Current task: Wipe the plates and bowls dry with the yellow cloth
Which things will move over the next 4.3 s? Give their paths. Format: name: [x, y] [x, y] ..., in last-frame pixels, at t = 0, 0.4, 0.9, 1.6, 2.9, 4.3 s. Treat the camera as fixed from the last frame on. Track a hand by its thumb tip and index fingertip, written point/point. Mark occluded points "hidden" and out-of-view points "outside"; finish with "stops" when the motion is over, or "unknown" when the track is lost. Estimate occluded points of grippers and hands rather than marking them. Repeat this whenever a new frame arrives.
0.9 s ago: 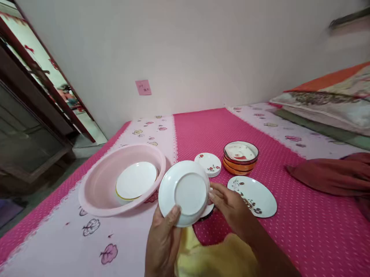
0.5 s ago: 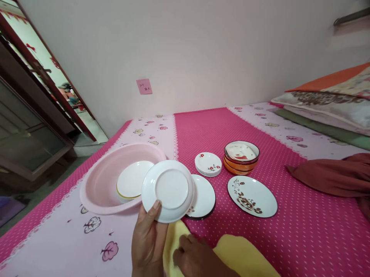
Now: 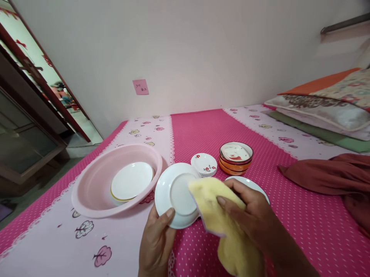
yellow cloth: [224, 219] [194, 197] [233, 222] [192, 202] [198, 201] [193, 229]
white plate with brown rim and pale flower: [178, 195] [203, 193] [199, 201] [207, 194] [184, 182] [193, 194]
left hand: [171, 204]/[163, 184] [197, 216]/[195, 195] [193, 218]/[188, 193] [183, 201]/[185, 189] [169, 192]/[179, 185] [166, 194]/[184, 189]
right hand: [217, 195]/[215, 198] [197, 214]/[191, 203] [227, 182]/[227, 181] [196, 217]/[183, 204] [202, 212]/[196, 204] [197, 239]/[179, 236]

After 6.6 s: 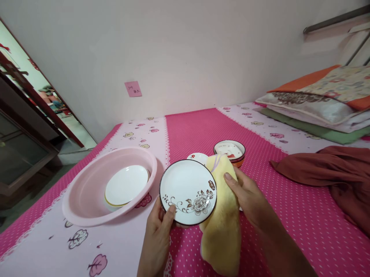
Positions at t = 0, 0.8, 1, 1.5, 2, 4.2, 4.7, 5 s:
yellow cloth: [221, 219] [217, 230] [215, 230] [213, 232] [213, 233] [244, 258] [251, 261] [252, 255]
white plate with brown rim and pale flower: [188, 192] [181, 188] [179, 188] [177, 188] [177, 188] [221, 208] [192, 186] [184, 186]
white plate with dark brown flower: [246, 190] [246, 190] [246, 190] [246, 190] [246, 190] [246, 190] [246, 190] [237, 191]
left hand: [175, 201]/[167, 184] [168, 200]/[158, 184] [165, 200]/[156, 184] [164, 198]/[155, 183] [164, 198]/[156, 183] [210, 209]/[200, 199] [187, 197]/[172, 182] [180, 196]/[164, 181]
right hand: [223, 171]/[217, 164] [211, 177]/[203, 171] [209, 178]/[201, 173] [206, 179]/[198, 175] [205, 180]/[199, 179] [146, 229]/[148, 214] [206, 250]/[209, 249] [254, 189]/[260, 193]

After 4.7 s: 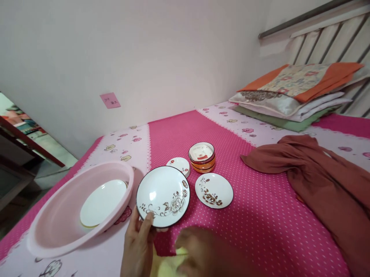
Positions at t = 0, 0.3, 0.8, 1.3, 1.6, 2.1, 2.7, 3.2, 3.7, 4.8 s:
white plate with brown rim and pale flower: [163, 196] [156, 197] [151, 197] [147, 198] [149, 197] stops
white plate with dark brown flower: [214, 190] [213, 191] [212, 192] [210, 208] [209, 219] [209, 222] [207, 225] [207, 227] [208, 226] [206, 220]
left hand: [155, 209]/[145, 194] [148, 209]/[137, 195] [144, 209]/[134, 195] [141, 209]/[131, 195] [143, 208]/[132, 195] [143, 209]/[133, 195] [145, 209]/[136, 195] stops
right hand: [176, 257]/[180, 255] [227, 186]/[231, 189] [224, 188]/[229, 189] [222, 185]/[218, 183] [220, 188]/[215, 187] [219, 188]/[213, 187] [218, 188]/[211, 187] [218, 188]/[211, 188] [219, 187]/[212, 186] [218, 184]/[210, 184]

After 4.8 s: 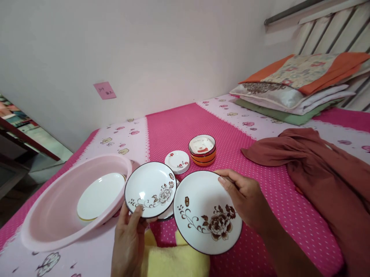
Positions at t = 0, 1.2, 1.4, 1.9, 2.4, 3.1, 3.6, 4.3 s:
white plate with brown rim and pale flower: [150, 190] [151, 189] [152, 189] [165, 191] [179, 194] [198, 188] stops
white plate with dark brown flower: [208, 212] [211, 195] [214, 189] [209, 187] [213, 179] hidden hidden hidden
white plate with brown rim and pale flower: [168, 212] [168, 212] [168, 212] [168, 212] [168, 212] [168, 212] [168, 212] [161, 200]
left hand: [145, 202]/[136, 188] [146, 202]/[134, 188] [147, 201]/[136, 187] [159, 202]/[149, 188] [174, 202]/[166, 191] [142, 208]/[144, 203] [147, 206]/[145, 201] [149, 207]/[147, 211]
right hand: [220, 176]/[212, 176] [222, 169]/[215, 168] [224, 171]/[219, 171] [217, 174]/[216, 171] [202, 183]/[201, 186] [220, 180]/[222, 185] [216, 178]/[217, 174] [180, 199]/[182, 184]

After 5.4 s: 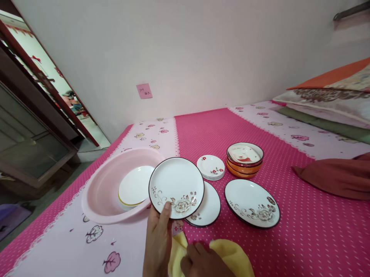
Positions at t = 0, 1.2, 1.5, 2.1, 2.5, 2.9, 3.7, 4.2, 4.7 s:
yellow cloth: [220, 257] [262, 210] [273, 207] [257, 198] [222, 202] [227, 232] [194, 226] [216, 232] [191, 225]
white plate with brown rim and pale flower: [176, 188] [190, 184] [194, 185] [212, 187] [258, 197] [224, 222] [188, 193] [200, 221] [175, 201]
left hand: [168, 199]/[163, 188] [177, 203]/[175, 190] [180, 203]/[180, 194] [194, 202]/[188, 193] [211, 214]/[212, 206] [206, 208]/[205, 198] [169, 202]/[169, 199] [179, 200]/[178, 194] [152, 207]/[157, 205]
right hand: [187, 262]/[186, 263] [266, 180]/[256, 173] [296, 168]/[280, 164] [278, 175]/[269, 161] [202, 208]/[190, 189] [216, 195]/[214, 184] [205, 192]/[197, 189] [209, 196]/[200, 190] [195, 199]/[189, 196]

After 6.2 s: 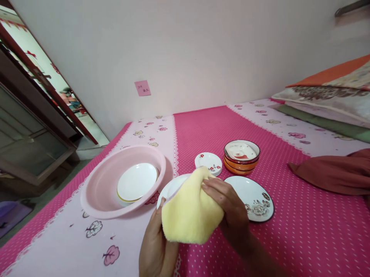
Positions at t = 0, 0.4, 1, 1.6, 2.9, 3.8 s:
yellow cloth: [192, 209] [224, 191] [204, 180] [206, 223] [234, 250] [224, 255]
white plate with brown rim and pale flower: [175, 191] [175, 191] [197, 207] [182, 192] [196, 199] [182, 193]
left hand: [163, 195]/[172, 179] [159, 199]/[153, 187] [197, 207]/[192, 188] [176, 201]/[168, 188] [194, 212]/[182, 186] [168, 199]/[166, 203]
right hand: [214, 202]/[203, 189] [236, 181]/[232, 171] [201, 203]/[194, 184] [199, 200]/[196, 203] [214, 190]/[217, 199] [205, 205]/[212, 221]

